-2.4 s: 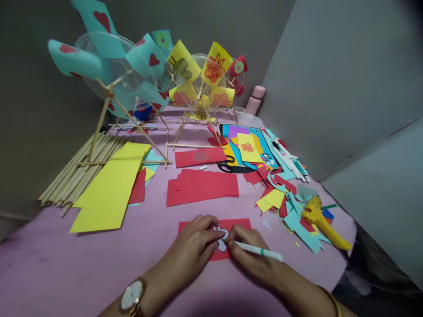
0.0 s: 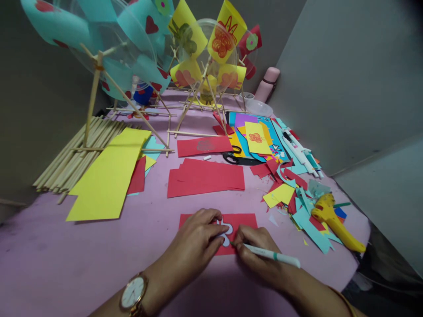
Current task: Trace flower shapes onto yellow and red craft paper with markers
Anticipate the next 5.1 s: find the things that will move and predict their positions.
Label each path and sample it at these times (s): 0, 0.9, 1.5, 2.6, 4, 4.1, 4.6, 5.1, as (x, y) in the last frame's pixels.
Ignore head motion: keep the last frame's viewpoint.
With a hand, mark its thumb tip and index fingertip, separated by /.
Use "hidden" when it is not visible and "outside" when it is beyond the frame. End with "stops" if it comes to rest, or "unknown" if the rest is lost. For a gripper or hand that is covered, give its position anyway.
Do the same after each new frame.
white marker with green band: (268, 254) (267, 257) (262, 260) (261, 261) (260, 269) (260, 268) (259, 272) (265, 262)
right hand: (241, 247)/(241, 253) (239, 250)/(241, 258) (234, 249)/(236, 257) (232, 247)/(233, 256) (231, 245)/(231, 260) (230, 246)/(231, 261) (227, 247)/(230, 264) (234, 248)/(236, 257)

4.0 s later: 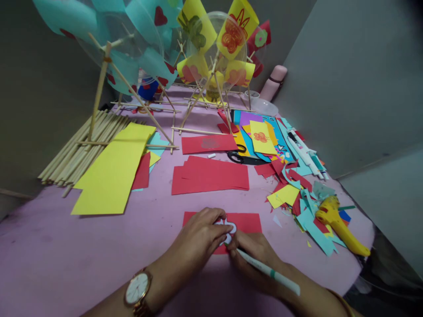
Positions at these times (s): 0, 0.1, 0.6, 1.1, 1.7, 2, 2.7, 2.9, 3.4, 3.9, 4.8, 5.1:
white marker with green band: (265, 269) (265, 268) (264, 272) (271, 262) (270, 263) (263, 265) (263, 261) (264, 255) (263, 231) (256, 237) (253, 238) (254, 241)
left hand: (227, 234)/(236, 232) (227, 234)/(236, 233) (226, 235)/(236, 233) (225, 235)/(236, 233) (222, 235)/(230, 223) (219, 235)/(228, 219) (219, 247)/(230, 236) (216, 250)/(228, 234) (218, 245)/(225, 235) (216, 243)/(226, 231) stops
right hand: (235, 244)/(236, 259) (235, 245)/(236, 260) (231, 246)/(234, 263) (239, 247)/(241, 256) (243, 247)/(237, 250) (234, 246)/(230, 247) (235, 236)/(234, 246) (237, 235)/(236, 245) (233, 220)/(238, 225) (230, 222)/(233, 227) (231, 223)/(231, 228) (232, 225)/(232, 232)

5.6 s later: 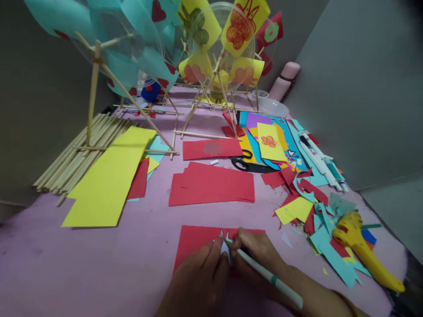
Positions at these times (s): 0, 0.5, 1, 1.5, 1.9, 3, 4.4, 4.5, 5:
white marker with green band: (264, 271) (264, 271) (264, 266) (259, 262) (267, 266) (265, 245) (260, 252) stops
left hand: (216, 269)/(227, 252) (216, 268)/(227, 251) (215, 267)/(227, 250) (214, 267)/(227, 252) (215, 266)/(227, 251) (218, 274)/(229, 256) (220, 278)/(229, 259) stops
right hand: (237, 248)/(238, 259) (237, 249)/(238, 258) (234, 244)/(237, 252) (231, 242)/(233, 248) (235, 242)/(236, 247) (233, 234)/(236, 238) (230, 243)/(233, 248) (230, 242)/(232, 248) (229, 239)/(231, 246)

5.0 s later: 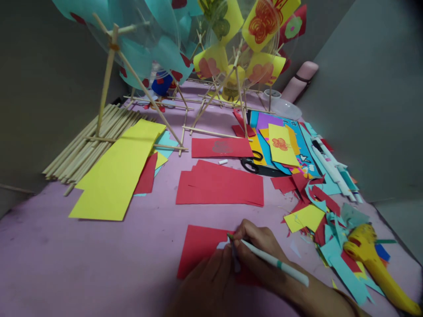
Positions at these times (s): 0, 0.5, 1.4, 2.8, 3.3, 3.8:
white marker with green band: (269, 259) (268, 257) (270, 265) (275, 264) (272, 269) (269, 267)
right hand: (236, 243)/(238, 250) (237, 240)/(240, 247) (237, 248)/(242, 258) (237, 247)/(242, 255) (236, 251)/(240, 259) (235, 253)/(239, 261)

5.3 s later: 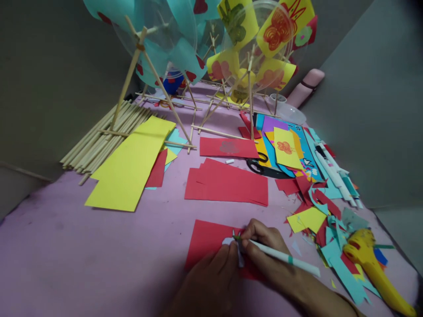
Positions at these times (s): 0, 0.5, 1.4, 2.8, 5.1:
white marker with green band: (278, 254) (274, 260) (270, 260) (261, 259) (268, 310)
left hand: (230, 271)/(241, 253) (234, 275)/(242, 256) (239, 275)/(239, 265) (245, 283)/(240, 266) (233, 239)/(244, 251)
right hand: (243, 244)/(247, 249) (239, 246)/(243, 252) (238, 247)/(240, 254) (230, 252)/(233, 256) (239, 273)/(237, 285)

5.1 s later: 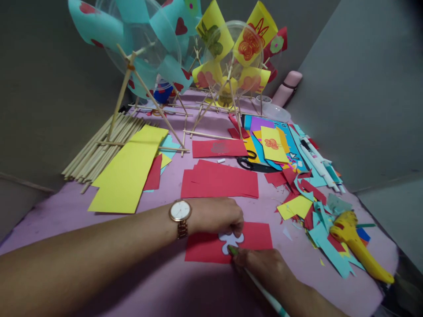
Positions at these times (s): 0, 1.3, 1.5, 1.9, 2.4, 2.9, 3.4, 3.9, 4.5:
white marker with green band: (262, 290) (252, 263) (251, 263) (252, 266) (255, 269) (260, 272) (263, 268) (264, 264) (264, 254)
left hand: (228, 231)/(239, 241) (232, 238)/(231, 237) (233, 239)/(232, 238) (231, 236)/(232, 238) (226, 233)/(232, 239) (226, 233)/(234, 242) (225, 232)/(229, 241) stops
right hand: (235, 260)/(234, 272) (228, 240)/(224, 244) (228, 241)/(222, 246) (230, 241)/(222, 247) (231, 244)/(225, 252) (233, 249)/(227, 255) (236, 249)/(232, 253) (236, 248)/(236, 253) (230, 244)/(231, 251)

